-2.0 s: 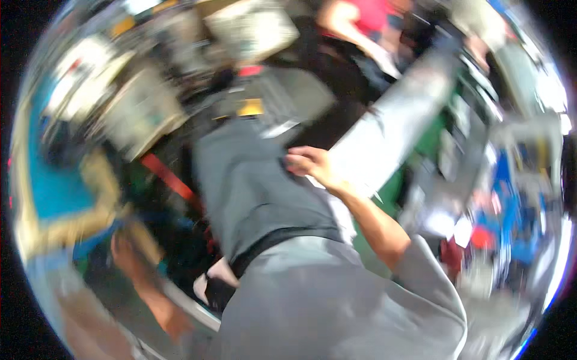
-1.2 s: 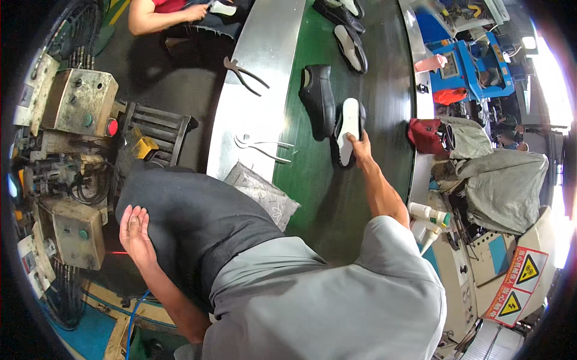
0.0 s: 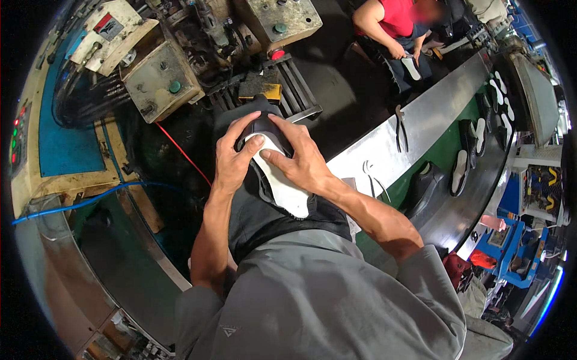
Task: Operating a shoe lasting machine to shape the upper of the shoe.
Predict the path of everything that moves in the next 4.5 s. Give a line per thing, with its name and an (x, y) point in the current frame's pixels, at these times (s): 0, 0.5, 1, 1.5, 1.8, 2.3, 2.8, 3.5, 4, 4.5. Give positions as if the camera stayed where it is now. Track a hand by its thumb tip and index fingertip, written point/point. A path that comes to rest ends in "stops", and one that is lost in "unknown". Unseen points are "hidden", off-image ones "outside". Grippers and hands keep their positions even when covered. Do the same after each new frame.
black shoe with white insole: (278, 171) (283, 165) (300, 165) (297, 162) (303, 149) (298, 148) (312, 74) outside outside outside
black shoe with white insole: hidden hidden hidden (202, 13) (202, 13) (202, 13) (203, 14) (169, 148) (199, 159) (220, 138)
left hand: (263, 137)/(259, 117) (264, 142)/(268, 118) (270, 134)/(275, 120) (289, 165)/(274, 140) (290, 173)/(287, 153) (266, 116)/(269, 110) (187, 10)/(194, 11) (154, 181)/(163, 152) (183, 178)/(190, 155) (206, 153)/(212, 136)
right hand: (264, 158)/(272, 116) (280, 158)/(278, 108) (288, 140)/(288, 113) (295, 160)/(307, 129) (307, 208)/(295, 172) (308, 205)/(295, 180) (315, 147)/(311, 109) (206, 27)/(202, 0) (201, 37)/(194, 9) (186, 18)/outside

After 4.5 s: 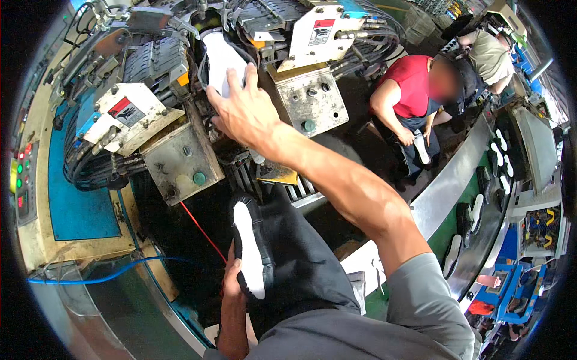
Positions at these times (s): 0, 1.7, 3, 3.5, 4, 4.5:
black shoe with white insole: (225, 70) hidden hidden (228, 94) stops
black shoe with white insole: (251, 247) (213, 289) (113, 275) (113, 275) (113, 275) hidden
black shoe with white insole: (420, 277) (420, 277) (401, 283) (390, 266) (309, 292) (311, 293)
left hand: (238, 262)/(239, 237) (211, 292)/(198, 275) (261, 223)/(264, 216) (358, 216)/(365, 216) (292, 251)/(288, 230) (289, 251)/(289, 231)
right hand: (218, 117)/(215, 87) (240, 278)/(237, 268) (389, 294)/(400, 296) (378, 295)/(393, 275) (305, 281)/(317, 253) (296, 267)/(305, 238)

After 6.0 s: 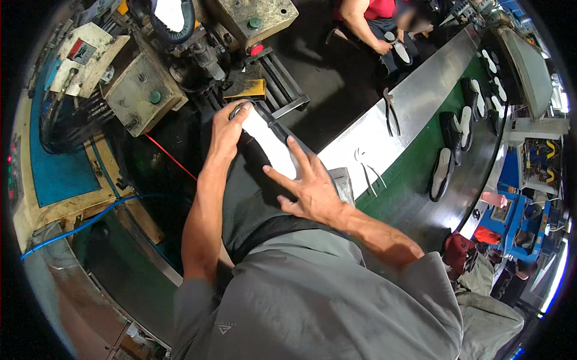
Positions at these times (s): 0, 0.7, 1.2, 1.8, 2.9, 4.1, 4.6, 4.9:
black shoe with white insole: (171, 16) (171, 16) (175, 20) (153, 148) (175, 112) (256, 155) stops
black shoe with white insole: (273, 148) (264, 138) (251, 28) outside hidden hidden hidden hidden
silver lasting pliers: (367, 170) (367, 170) (367, 170) (367, 170) (367, 170) (366, 174) (274, 129) (268, 133)
left hand: (248, 104)/(249, 102) (235, 112)/(237, 109) (153, 16)/(160, 13) (137, 180)/(139, 145) (187, 144)/(151, 119) (257, 140)/(235, 121) (259, 144)/(235, 123) (261, 146)/(235, 123)
right hand: (283, 199)/(266, 169) (287, 188)/(271, 166) (264, 89)/(248, 52) (177, 35)/(165, 11) (147, 17)/outside (367, 166)/(365, 162) (285, 142)/(298, 141) (287, 145)/(289, 142)

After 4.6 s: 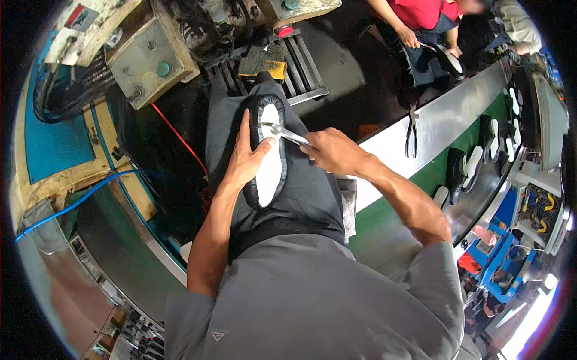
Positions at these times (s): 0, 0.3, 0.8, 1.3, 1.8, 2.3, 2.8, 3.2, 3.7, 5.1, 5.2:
black shoe with white insole: (267, 153) (267, 151) (269, 152) (270, 150) (268, 152) (268, 152) (271, 148) (271, 150) (268, 151) (147, 214) (126, 233)
silver lasting pliers: (290, 135) (282, 136) (287, 132) (287, 129) (286, 135) (283, 129) (297, 114) (272, 127) (285, 106) (264, 141) (253, 146)
left hand: (269, 141)/(246, 113) (272, 143)/(247, 112) (274, 144)/(248, 117) (274, 143)/(250, 115) (276, 143)/(250, 116) (274, 143)/(249, 114) (272, 129)/(252, 110) (279, 142)/(252, 111) (268, 164)/(244, 140) (156, 208)/(147, 204) (134, 225)/(124, 225)
right hand: (299, 148)/(313, 149) (300, 150)/(303, 147) (300, 145)/(309, 144) (290, 140)/(310, 146) (294, 145)/(309, 144) (294, 140)/(309, 140) (304, 130)/(312, 124) (288, 141)/(298, 135) (287, 133)/(300, 134) (287, 153)/(290, 145) (276, 157)/(279, 147)

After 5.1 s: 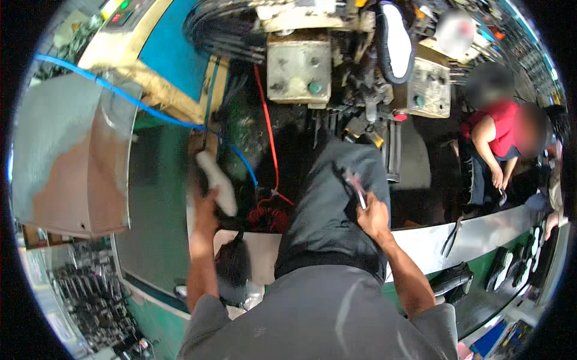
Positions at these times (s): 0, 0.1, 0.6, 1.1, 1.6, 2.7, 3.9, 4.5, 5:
black shoe with white insole: (215, 184) (171, 184) (153, 138) (153, 138) (153, 138) hidden hidden hidden hidden
black shoe with white insole: (395, 40) (395, 40) (395, 40) (383, 36) (231, 199) hidden (184, 154) stops
black shoe with white insole: (424, 310) (424, 310) (424, 310) (424, 310) (424, 310) (424, 310) (376, 206) (365, 218) (366, 219)
silver lasting pliers: (357, 188) (348, 188) (357, 181) (373, 185) (371, 181) (410, 250) stops
left hand: (222, 186)/(209, 177) (182, 185)/(170, 177) (265, 103)/(271, 104) (356, 34)/(358, 28) (223, 206)/(215, 199) (344, 168)/(347, 156) (363, 217)/(370, 195) (375, 190)/(380, 170) (373, 185)/(374, 170)
right hand: (363, 207)/(367, 202) (353, 206)/(358, 200) (349, 200)/(354, 197) (359, 199)/(363, 197) (363, 197)/(366, 195) (409, 297)/(420, 305) (388, 222)/(385, 206) (382, 219)/(391, 194) (366, 201)/(384, 176)

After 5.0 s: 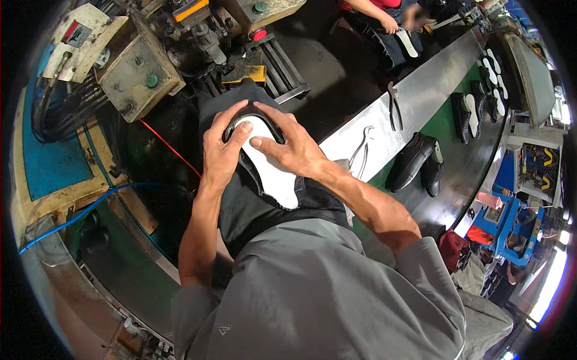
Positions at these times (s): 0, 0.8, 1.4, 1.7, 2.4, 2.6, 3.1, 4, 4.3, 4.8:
black shoe with white insole: (269, 160) (270, 159) (286, 159) (279, 161) (286, 156) (287, 157) (277, 138) outside outside outside
left hand: (249, 123)/(246, 105) (255, 122)/(256, 103) (261, 127)/(262, 111) (262, 125)/(261, 106) (278, 181)/(267, 150) (278, 184)/(266, 149) (245, 116)/(232, 103) (233, 101)/(227, 88) (241, 77)/(238, 70) (226, 102)/(220, 93)
right hand: (253, 144)/(259, 104) (260, 145)/(261, 101) (276, 128)/(271, 103) (271, 132)/(270, 102) (304, 173)/(307, 152) (305, 177)/(306, 151) (294, 192)/(278, 159) (202, 32)/outside (173, 14)/outside (168, 31)/outside

